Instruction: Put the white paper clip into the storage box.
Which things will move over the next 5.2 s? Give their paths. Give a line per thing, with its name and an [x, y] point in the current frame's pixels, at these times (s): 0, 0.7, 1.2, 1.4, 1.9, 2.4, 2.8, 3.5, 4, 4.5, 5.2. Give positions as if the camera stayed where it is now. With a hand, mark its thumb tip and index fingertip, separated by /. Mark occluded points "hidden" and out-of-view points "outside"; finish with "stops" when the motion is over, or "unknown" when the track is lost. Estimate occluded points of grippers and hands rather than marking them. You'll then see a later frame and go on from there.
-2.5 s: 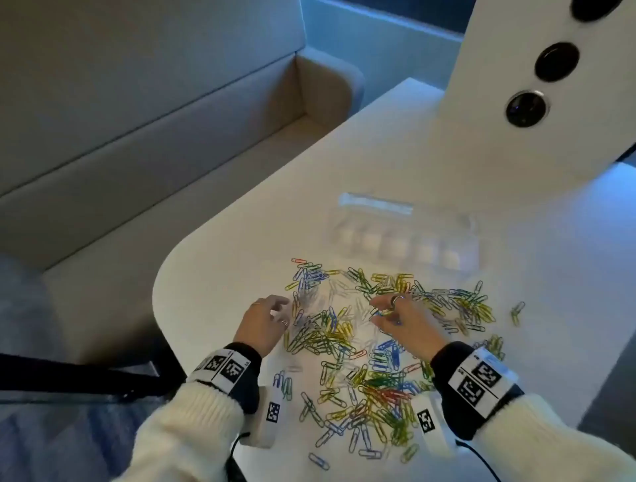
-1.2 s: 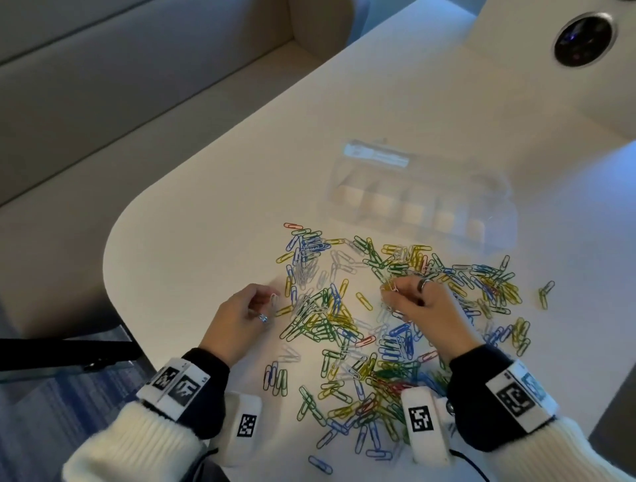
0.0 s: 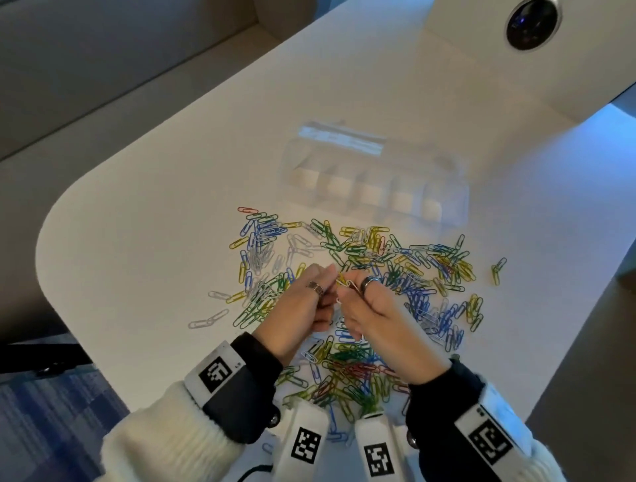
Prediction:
bunch of white paper clips: hidden hidden [315, 287] [314, 294] [311, 289] hidden hidden [290, 320] hidden hidden [211, 287]
yellow paper clip: [343, 280] [335, 286] [342, 297] [338, 308] [337, 302] [335, 308] [320, 308] hidden hidden hidden hidden
left hand: [337, 265]/[326, 288] [328, 270]/[318, 287] [333, 284]/[328, 303] [330, 291]/[325, 306] [331, 283]/[323, 303] [328, 284]/[324, 303] [305, 281]/[301, 290] [298, 298]/[329, 290] [199, 272]/[201, 301] [219, 321]/[209, 322] [229, 277]/[215, 281]
right hand: [337, 283]/[328, 291] [351, 292]/[345, 311] [358, 284]/[356, 292] [348, 286]/[352, 290] [368, 267]/[351, 271] [346, 264]/[350, 280] [362, 257]/[365, 270] [292, 332]/[278, 300] [264, 288]/[254, 275] [261, 282]/[265, 279] [308, 261]/[305, 265]

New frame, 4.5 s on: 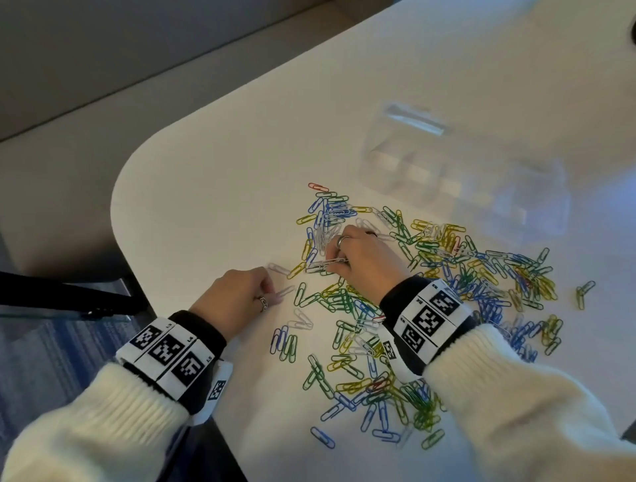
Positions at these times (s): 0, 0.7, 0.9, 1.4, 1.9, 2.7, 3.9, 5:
bunch of white paper clips: hidden [296, 257] [310, 265] [315, 291] hidden hidden hidden hidden
left hand: [278, 295]/[270, 294] [315, 250]/[300, 252] [324, 254]/[311, 256] [334, 238]/[317, 275] [286, 228]/[254, 263] [277, 258]/[273, 264] [271, 305]/[258, 304] [290, 265]/[273, 284]
right hand: [326, 263]/[329, 260] [386, 248]/[384, 252] [395, 251]/[394, 256] [393, 255]/[424, 275] [383, 234]/[393, 271] [353, 301]/[371, 293] [298, 274]/[309, 274] [354, 276]/[339, 293]

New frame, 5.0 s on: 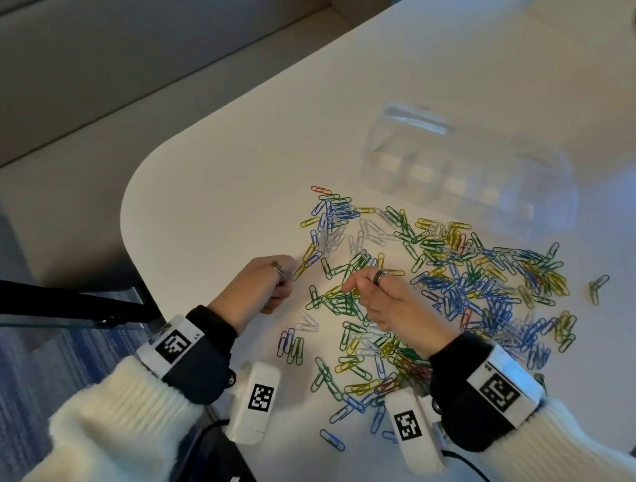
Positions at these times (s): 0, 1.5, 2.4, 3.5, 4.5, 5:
bunch of white paper clips: hidden [347, 319] [327, 308] [281, 281] [282, 265] [298, 270]
left hand: [295, 268]/[277, 287] [363, 288]/[390, 306] [334, 284]/[365, 287] [290, 257]/[312, 257] [287, 245]/[305, 238] [304, 252]/[333, 243]
right hand: [358, 277]/[344, 294] [373, 308]/[390, 324] [385, 266]/[372, 252] [349, 230]/[344, 229] [351, 241]/[353, 242] [327, 254]/[322, 253]

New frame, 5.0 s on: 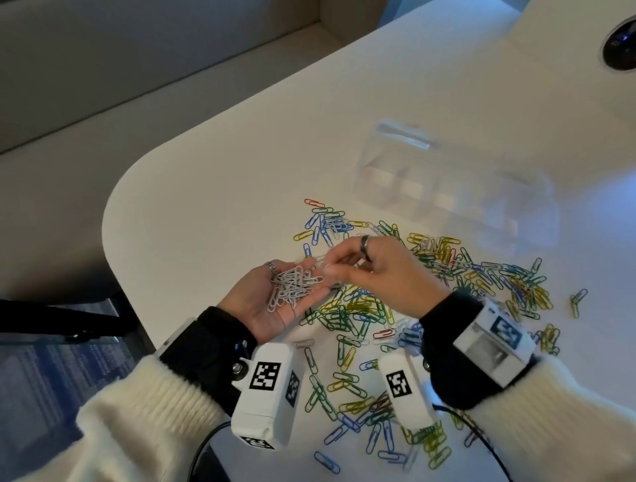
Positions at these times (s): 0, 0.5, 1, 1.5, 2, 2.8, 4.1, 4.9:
bunch of white paper clips: [292, 285] [317, 257] [374, 156] [395, 174] stops
left hand: [299, 267]/[328, 258] [321, 234]/[349, 232] [376, 148]/[404, 140] [364, 121]/[376, 164] [317, 106]/[323, 106] [302, 119]/[300, 110] [337, 259]/[327, 258] [385, 229]/[369, 232]
right hand: [325, 271]/[319, 269] [428, 205]/[439, 176] [443, 207]/[434, 192] [445, 206]/[436, 191] [456, 210]/[445, 194] [451, 216]/[447, 200] [370, 246]/[369, 239] [408, 235]/[411, 239]

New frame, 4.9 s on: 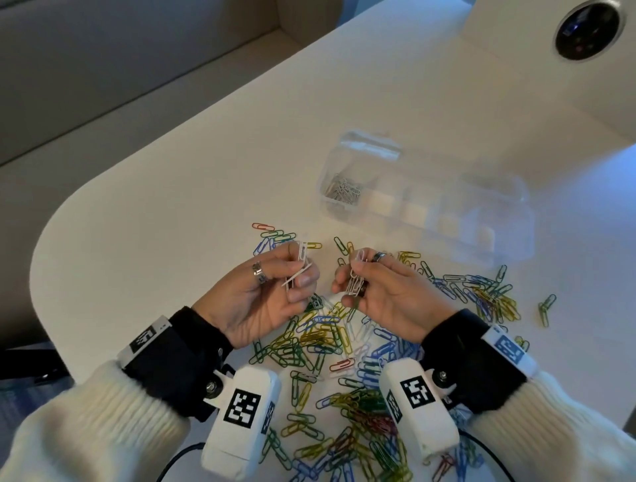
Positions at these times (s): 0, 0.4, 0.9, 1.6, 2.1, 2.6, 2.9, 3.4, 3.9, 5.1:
small bunch of white paper clips: [298, 268] [289, 274] hidden hidden [283, 285] hidden hidden hidden hidden [307, 330]
left hand: [311, 266]/[300, 267] [297, 251]/[287, 282] [279, 262]/[274, 279] [304, 279]/[297, 276] [289, 267]/[288, 273] [303, 269]/[299, 282] [318, 290]/[320, 274] [324, 284]/[314, 286] [294, 267]/[288, 278] [321, 300]/[321, 312]
right hand: [352, 261]/[354, 266] [360, 258]/[373, 263] [349, 248]/[372, 277] [323, 292]/[330, 291] [340, 290]/[345, 295] [382, 274]/[392, 277] [377, 284]/[373, 275] [357, 336]/[340, 319] [352, 323]/[350, 316] [375, 314]/[398, 324]

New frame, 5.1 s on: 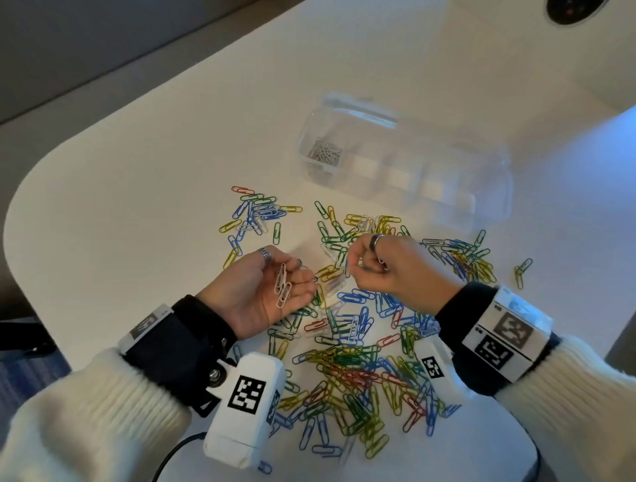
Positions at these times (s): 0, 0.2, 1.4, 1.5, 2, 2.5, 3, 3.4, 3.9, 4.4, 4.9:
small bunch of white paper clips: [282, 285] [314, 292] [310, 271] [310, 270] [308, 268] [302, 262] [297, 256] [293, 252] hidden hidden hidden
left hand: [298, 257]/[295, 266] [330, 265]/[356, 274] [337, 269]/[326, 274] [333, 265]/[328, 273] [319, 250]/[338, 253] [312, 253]/[333, 247] [336, 254]/[330, 251] [314, 248]/[303, 252] [356, 220]/[362, 228] [369, 222]/[364, 222] [362, 209]/[362, 219]
right hand: [351, 272]/[372, 280] [312, 277]/[308, 281] [385, 253]/[394, 261] [388, 259]/[398, 261] [400, 285]/[410, 266] [344, 305]/[355, 318] [356, 301]/[370, 307] [398, 251]/[401, 250] [373, 218]/[376, 206] [370, 223]/[375, 215] [385, 218]/[391, 224]

